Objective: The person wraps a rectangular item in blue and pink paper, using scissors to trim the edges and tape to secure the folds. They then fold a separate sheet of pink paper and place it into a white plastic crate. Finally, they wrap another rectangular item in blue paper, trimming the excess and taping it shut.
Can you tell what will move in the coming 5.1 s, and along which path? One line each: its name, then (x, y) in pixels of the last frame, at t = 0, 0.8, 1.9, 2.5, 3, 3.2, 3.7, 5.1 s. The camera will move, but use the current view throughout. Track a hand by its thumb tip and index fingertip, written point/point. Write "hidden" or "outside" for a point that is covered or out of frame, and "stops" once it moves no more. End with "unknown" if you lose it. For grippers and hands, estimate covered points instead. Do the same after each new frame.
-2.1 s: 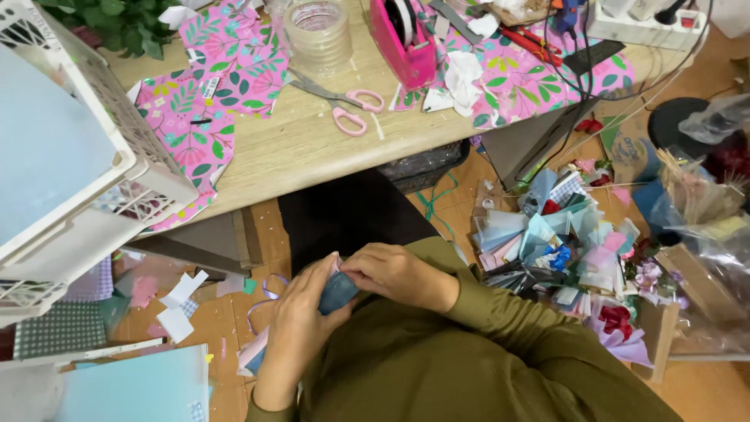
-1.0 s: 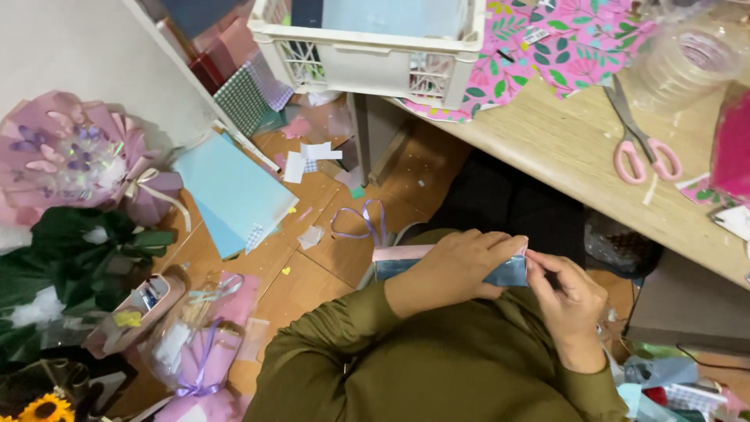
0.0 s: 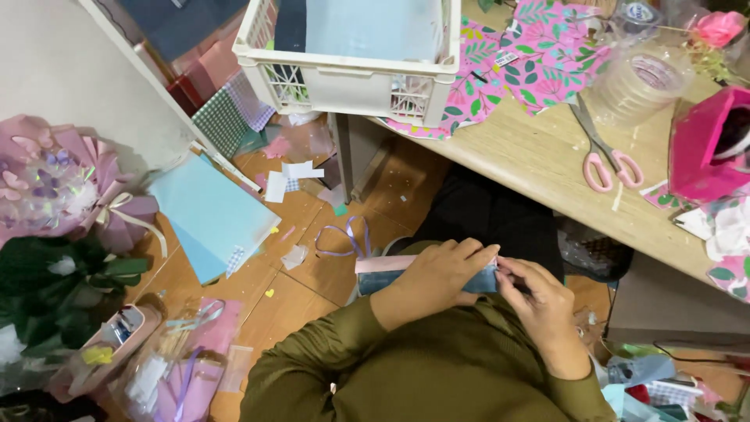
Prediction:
long box wrapped in blue and pink paper: (427, 275) (431, 249) (468, 263) (465, 264) (470, 266) (465, 265) (485, 259) (461, 206)
left hand: (475, 299)/(495, 248) (485, 267)/(512, 213) (488, 283)/(512, 234) (491, 288)/(506, 262) (481, 287)/(504, 262) (485, 287)/(508, 258) (497, 277)/(514, 233) (507, 254)/(548, 217)
right hand: (500, 277)/(500, 261) (513, 252)/(511, 224) (519, 265)/(528, 236) (525, 278)/(520, 258) (528, 271)/(529, 257) (524, 275)/(527, 258) (535, 271)/(540, 246) (527, 235)/(550, 202)

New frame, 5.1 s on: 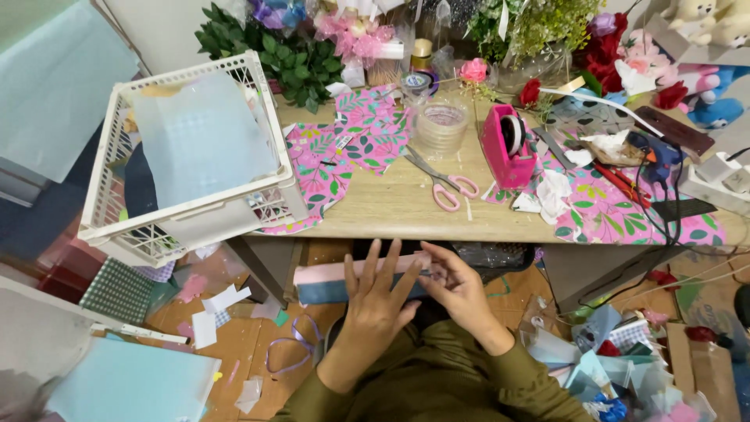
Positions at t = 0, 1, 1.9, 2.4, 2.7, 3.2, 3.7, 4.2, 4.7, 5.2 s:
long box wrapped in blue and pink paper: (357, 281) (322, 259) (336, 284) (326, 281) (328, 290) (310, 291) (283, 299) (245, 326) (241, 332) (247, 337)
pink-handled scissors: (438, 179) (438, 179) (438, 179) (438, 179) (438, 179) (438, 184) (437, 180) (436, 223) (402, 340) (398, 336)
left hand: (415, 302)/(421, 262) (369, 267)/(344, 255) (394, 304)/(355, 278) (367, 300)/(324, 272) (372, 303)/(332, 274) (350, 301)/(309, 282) (344, 301)/(296, 290) (310, 312)/(256, 309) (304, 321)/(274, 324) (311, 324)/(279, 315)
right hand: (421, 279)/(424, 245) (401, 297)/(400, 268) (414, 279)/(411, 271) (419, 322)/(416, 303) (414, 338)/(416, 324) (447, 203)/(458, 195) (444, 209)/(464, 191) (454, 273)/(458, 249) (439, 410)/(434, 374) (430, 405)/(435, 374)

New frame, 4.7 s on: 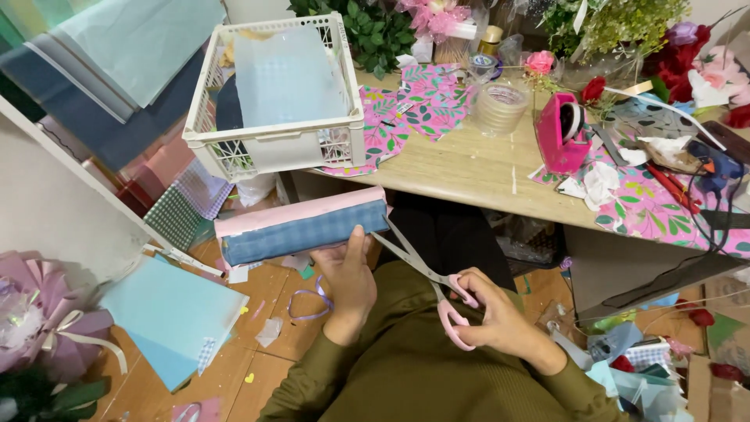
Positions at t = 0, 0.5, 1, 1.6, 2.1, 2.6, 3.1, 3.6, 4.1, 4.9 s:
long box wrapped in blue and pink paper: (302, 227) (307, 233) (309, 233) (307, 236) (320, 241) (312, 235) (315, 236) (313, 236) (299, 225) (337, 241)
pink-handled scissors: (431, 277) (428, 273) (421, 270) (421, 269) (417, 265) (427, 274) (417, 267) (415, 268) (451, 243) (485, 162)
left hand: (356, 229)/(329, 229) (361, 233)/(334, 223) (362, 232)/(324, 224) (360, 230)/(331, 220) (372, 236)/(366, 235) (364, 231)/(332, 223) (367, 230)/(341, 227) (365, 231)/(346, 224) (352, 222)/(315, 219) (387, 249)/(354, 234)
right hand: (459, 331)/(459, 301) (450, 328)/(459, 303) (432, 320)/(443, 297) (433, 318)/(446, 294) (428, 312)/(438, 293) (442, 327)/(447, 300) (425, 317)/(434, 287) (425, 320)/(434, 290) (458, 288)/(467, 264) (422, 251)/(434, 219)

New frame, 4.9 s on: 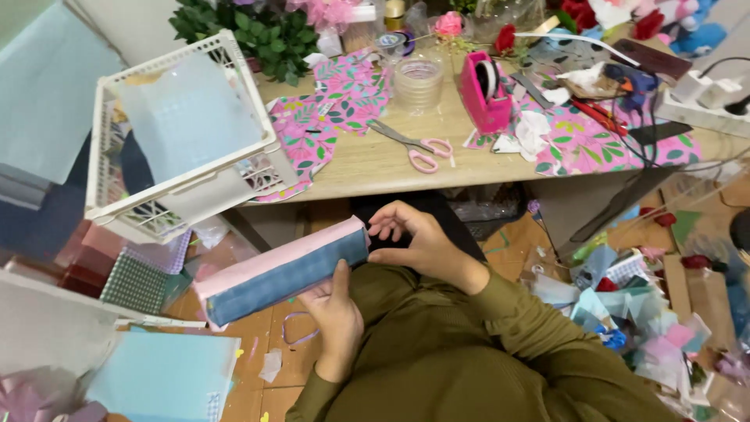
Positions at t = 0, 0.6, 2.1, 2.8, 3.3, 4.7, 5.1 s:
long box wrapped in blue and pink paper: (285, 273) (297, 280) (324, 252) (357, 235) (351, 228) (330, 240) (331, 239)
left hand: (338, 265)/(302, 259) (359, 271)/(342, 269) (356, 268)/(350, 246) (378, 267)/(358, 240) (388, 262)/(361, 237) (395, 272)/(346, 250) (394, 272)/(347, 246)
right hand: (370, 259)/(373, 223) (386, 254)/(388, 236) (411, 248)/(407, 249) (411, 274)/(413, 267) (411, 274)/(411, 268) (492, 194)/(491, 196) (527, 146)/(529, 148)

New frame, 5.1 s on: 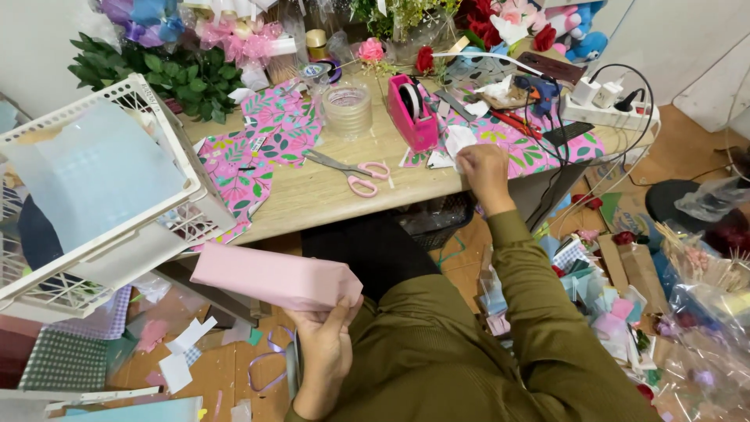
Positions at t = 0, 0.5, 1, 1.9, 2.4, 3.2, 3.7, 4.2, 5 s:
long box wrapped in blue and pink paper: (278, 278) (291, 269) (308, 248) (342, 244) (335, 252) (336, 260) (341, 275) (324, 284) (330, 282)
left hand: (348, 301)/(296, 282) (358, 300)/(315, 282) (384, 308)/(322, 252) (346, 297)/(325, 266) (352, 280)/(311, 243) (349, 285)/(311, 245) (325, 265)/(314, 239) (303, 262)/(305, 236) (339, 277)/(312, 256)
right hand: (458, 158)/(460, 159) (446, 182)/(450, 158) (337, 304)/(327, 236) (361, 227)/(352, 195) (348, 228)/(335, 208) (356, 236)/(343, 212) (358, 229)/(348, 205) (341, 261)/(330, 239) (350, 256)/(340, 245)

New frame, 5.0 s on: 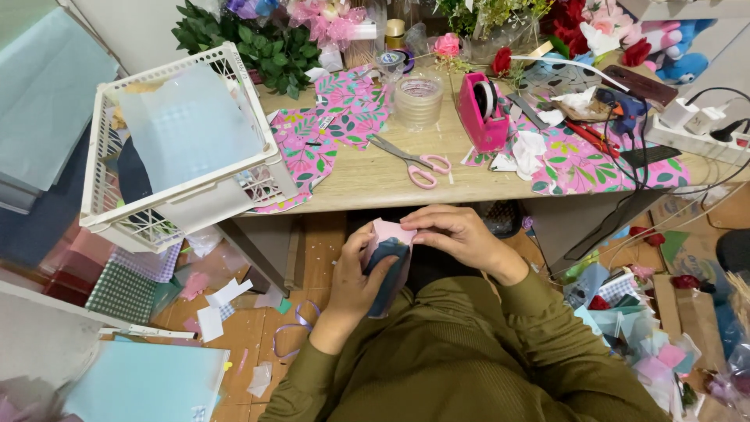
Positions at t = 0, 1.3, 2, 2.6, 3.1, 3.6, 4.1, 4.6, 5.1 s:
long box wrapped in blue and pink paper: (387, 260) (391, 229) (353, 171) (355, 169) (362, 169) (370, 168) (383, 169) stops
pink-handled scissors: (410, 159) (410, 159) (410, 159) (438, 199) (418, 254) (422, 251) (412, 250) (402, 255) (402, 254)
left hand: (394, 258)/(373, 233) (390, 252)/(354, 211) (360, 200)/(341, 178) (357, 204)/(351, 188) (355, 198)/(351, 186) (365, 201)/(364, 188) (373, 202)/(374, 190) (367, 204)/(368, 192) (362, 205)/(367, 196)
right hand: (412, 238)/(404, 226) (398, 238)/(386, 190) (420, 184)/(432, 164) (438, 230)/(442, 219) (462, 281)/(424, 283) (470, 277)/(427, 288) (447, 280)/(404, 272) (409, 278)/(400, 279) (429, 285)/(399, 276)

